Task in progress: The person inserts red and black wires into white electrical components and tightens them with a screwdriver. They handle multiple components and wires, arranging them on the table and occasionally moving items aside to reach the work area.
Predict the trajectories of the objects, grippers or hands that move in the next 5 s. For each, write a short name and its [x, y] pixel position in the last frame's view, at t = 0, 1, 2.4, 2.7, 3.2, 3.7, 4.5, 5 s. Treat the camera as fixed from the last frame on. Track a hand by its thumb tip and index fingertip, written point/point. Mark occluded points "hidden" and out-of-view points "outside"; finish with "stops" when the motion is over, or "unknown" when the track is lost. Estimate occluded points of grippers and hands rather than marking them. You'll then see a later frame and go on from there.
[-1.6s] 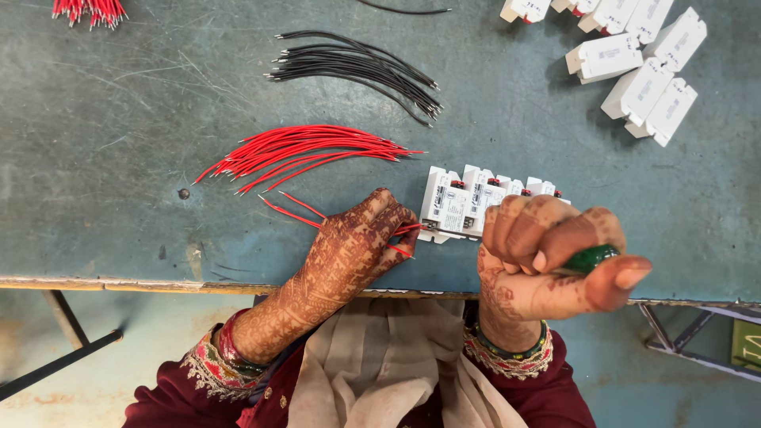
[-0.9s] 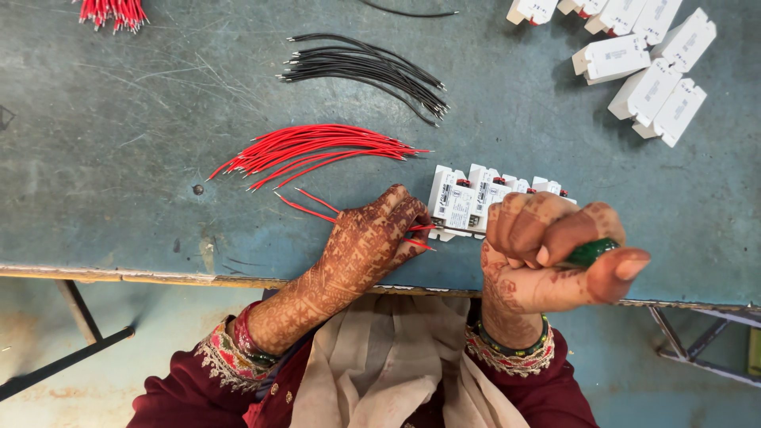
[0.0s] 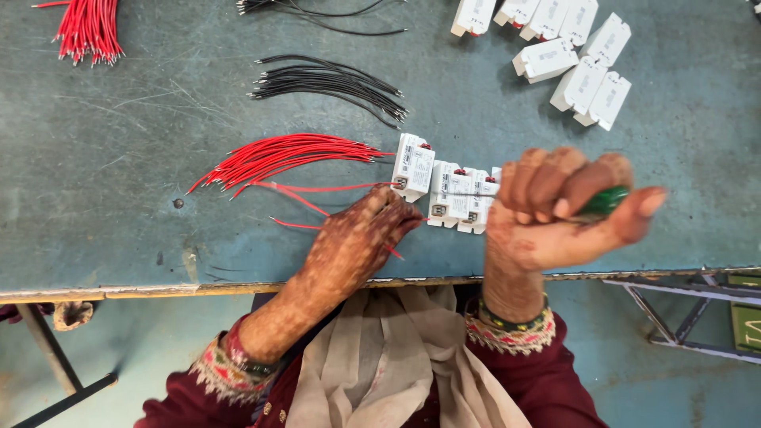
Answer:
green-handled screwdriver: [559, 200] [548, 208] [557, 218] [585, 229] [584, 230] [576, 233] [571, 239] [555, 206]
white electrical component: [451, 195] [451, 195] [445, 183] [447, 171] stops
red wire: [345, 220] [350, 220] [348, 212] [358, 192] stops
red wire: [335, 231] [352, 230] [332, 215] [380, 240] [386, 237] [386, 238] [390, 241] [399, 198]
left hand: [408, 228]/[408, 215] [421, 228]/[417, 213] [359, 229]/[380, 206] [431, 239]/[429, 231] [435, 234]/[434, 222] [436, 234]/[436, 218] [443, 238]/[440, 222] [327, 172]/[325, 151]
right hand: [662, 200]/[563, 212] [660, 199]/[562, 220] [652, 222]/[563, 232] [702, 234]/[604, 243] [694, 234]/[604, 242] [676, 245]/[580, 248] [672, 251]/[574, 252] [643, 206]/[566, 215]

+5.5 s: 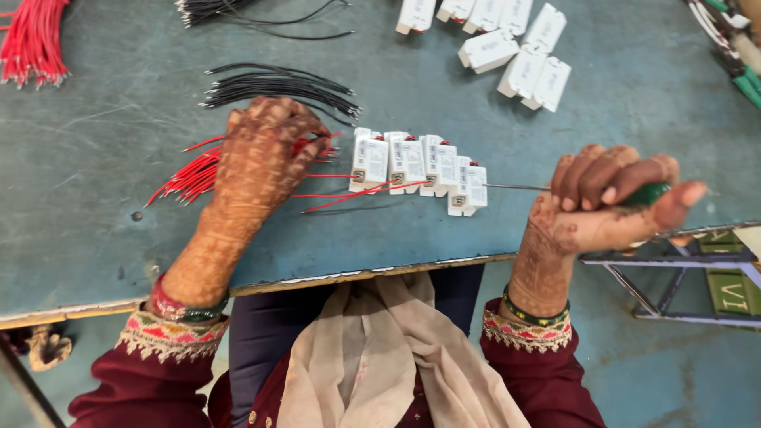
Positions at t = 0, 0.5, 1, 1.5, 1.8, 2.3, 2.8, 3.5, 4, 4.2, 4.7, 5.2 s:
green-handled screwdriver: [589, 191] [573, 196] [558, 202] [557, 202] [564, 206] [550, 209] [546, 208] [520, 128] [496, 116] [486, 112] [455, 144] [456, 149]
red wire: [291, 145] [369, 215] [376, 214] [379, 212] [380, 213] [383, 214] [387, 215] [388, 205] stops
black wire: hidden hidden hidden hidden hidden hidden hidden hidden [283, 74] [299, 91] [302, 193] [305, 194]
left hand: [320, 147]/[316, 127] [423, 226]/[428, 212] [428, 225]/[429, 207] [436, 220]/[432, 206] [437, 222]/[432, 205] [439, 225]/[431, 205] [444, 221]/[441, 201] [323, 122]/[336, 97] [340, 93]/[334, 84] [352, 104]/[348, 95] [350, 204]/[351, 183] [351, 204]/[347, 183]
right hand: [705, 194]/[616, 202] [677, 190]/[589, 206] [661, 195]/[572, 216] [661, 198]/[579, 214] [669, 199]/[580, 217] [636, 212]/[557, 222] [639, 210]/[565, 213] [620, 90]/[537, 139] [581, 57]/[513, 118] [576, 53]/[503, 120] [537, 101]/[475, 156] [541, 111]/[475, 162]

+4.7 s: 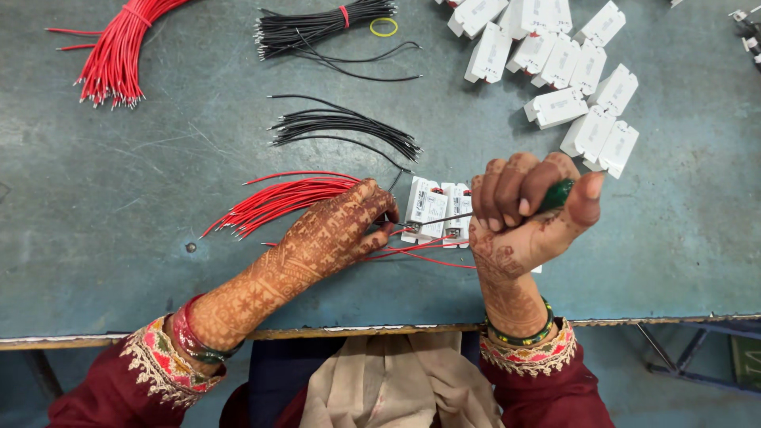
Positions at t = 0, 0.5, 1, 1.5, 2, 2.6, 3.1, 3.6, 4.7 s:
green-handled screwdriver: [511, 204] [511, 209] [513, 213] [506, 223] [521, 216] [553, 223] [547, 222] [542, 221] [525, 174]
white electrical component: [424, 210] [424, 210] [424, 210] [424, 210] [423, 188] [425, 178] stops
black wire: [339, 220] [342, 221] [342, 224] [343, 230] [338, 204] [327, 211] [327, 211] [327, 211] hidden
black wire: hidden hidden hidden hidden hidden [375, 228] [372, 228] [372, 234] [380, 209]
left hand: [386, 238]/[389, 216] [387, 238]/[386, 217] [390, 240]/[387, 221] [397, 241]/[393, 225] [396, 216]/[393, 203] [434, 235]/[427, 224] [434, 236]/[425, 224] [433, 234]/[427, 222] [400, 157]/[391, 145]
right hand: [611, 181]/[529, 217] [613, 191]/[528, 223] [613, 198]/[530, 226] [594, 220]/[516, 232] [627, 222]/[538, 225] [665, 214]/[571, 236] [656, 215]/[567, 233] [634, 216]/[552, 230] [610, 127]/[547, 169]

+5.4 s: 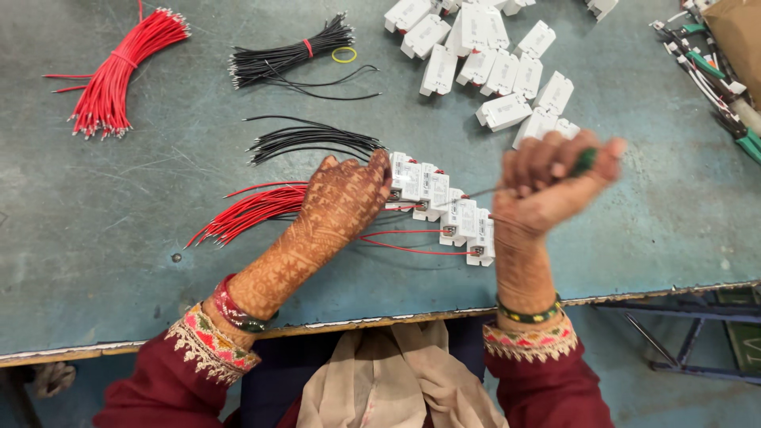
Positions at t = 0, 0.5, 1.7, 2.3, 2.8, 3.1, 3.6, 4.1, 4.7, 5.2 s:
green-handled screwdriver: [537, 176] [561, 234] [512, 262] [539, 201] [526, 214] [530, 215] [531, 216] [527, 220] [559, 207] [564, 241]
left hand: [388, 184]/[376, 165] [398, 159]/[390, 132] [187, 65]/[201, 46] [414, 227]/[415, 217] [415, 252]/[413, 241] [417, 252]/[414, 242] [420, 250]/[416, 241] [426, 246]/[426, 236] [350, 162]/[345, 150] [350, 162]/[343, 147]
right hand: [626, 151]/[554, 178] [634, 203]/[600, 229] [574, 222]/[550, 246] [640, 163]/[578, 198] [621, 181]/[551, 216] [627, 189]/[550, 219] [626, 197]/[548, 226] [611, 204]/[540, 225] [666, 176]/[591, 209] [682, 224]/[594, 248]

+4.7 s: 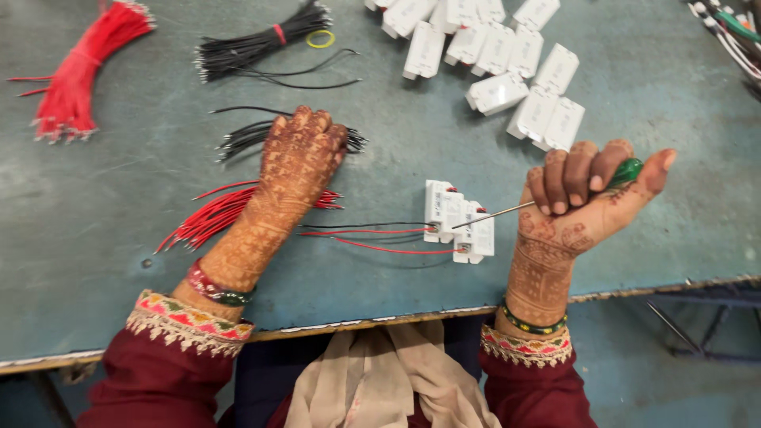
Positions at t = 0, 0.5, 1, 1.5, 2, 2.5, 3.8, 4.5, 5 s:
green-handled screwdriver: [561, 195] [565, 234] [563, 233] [551, 242] [548, 251] [545, 245] [556, 227] [562, 235] [536, 251]
white electrical component: [444, 210] [444, 210] [444, 210] [444, 210] [444, 210] [444, 210] [450, 203] outside hidden
white electrical component: [474, 233] [474, 233] [474, 233] [474, 233] [474, 233] [474, 233] [482, 217] outside hidden
black wire: [291, 128] [292, 127] [386, 228] [386, 234] [390, 238] [398, 235] hidden hidden hidden
left hand: [342, 153]/[336, 140] [343, 152]/[335, 137] [434, 231]/[433, 218] [437, 250]/[435, 237] [440, 260]/[450, 248] [447, 253]/[456, 248] [440, 213]/[430, 207] outside [299, 82]/[292, 17]
right hand: [682, 159]/[596, 197] [696, 214]/[597, 240] [675, 220]/[583, 241] [655, 238]/[568, 250] [642, 262]/[556, 262] [634, 244]/[553, 252] [627, 198]/[597, 221] [633, 201]/[602, 226] [613, 217]/[579, 235]

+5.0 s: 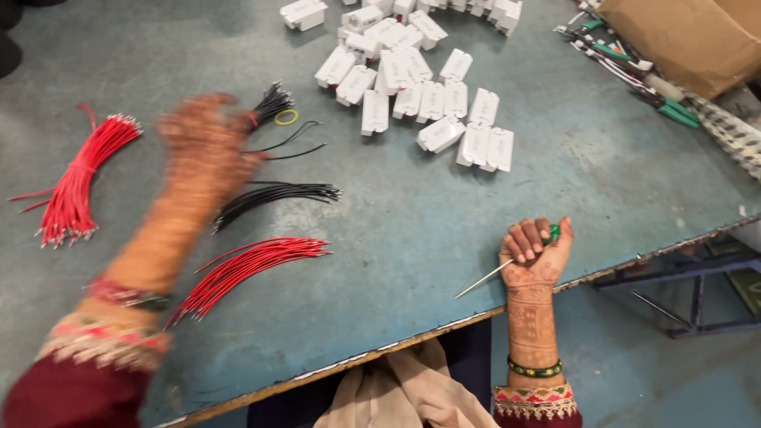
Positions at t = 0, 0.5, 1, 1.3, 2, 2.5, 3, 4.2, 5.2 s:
green-handled screwdriver: [514, 260] [499, 263] [495, 266] [498, 259] [522, 229] [475, 199] [470, 197] [484, 226] [499, 237]
white electrical component: [441, 133] [441, 133] [443, 143] [433, 182] [403, 248] [395, 240] [389, 227] [402, 254] [409, 257]
white electrical component: [454, 99] [455, 94] [450, 100] [445, 134] [425, 201] [435, 201] [436, 205] [444, 243] [440, 247]
white electrical component: [430, 101] [427, 117] [424, 131] [422, 139] [384, 212] stops
left hand: [272, 155]/[258, 104] [482, 103]/[462, 63] [471, 105]/[466, 67] [464, 142]/[464, 102] [400, 278]/[392, 226] [395, 243]/[394, 225] [379, 208]/[396, 212] [399, 262]/[398, 220] [387, 236]/[381, 189]
right hand: [569, 216]/[546, 238] [551, 214]/[530, 238] [549, 217]/[527, 241] [554, 208]/[530, 232] [524, 165]/[513, 183] [450, 228]/[433, 183] [448, 221]/[435, 186] [463, 261]/[440, 222] [468, 238]/[463, 222]

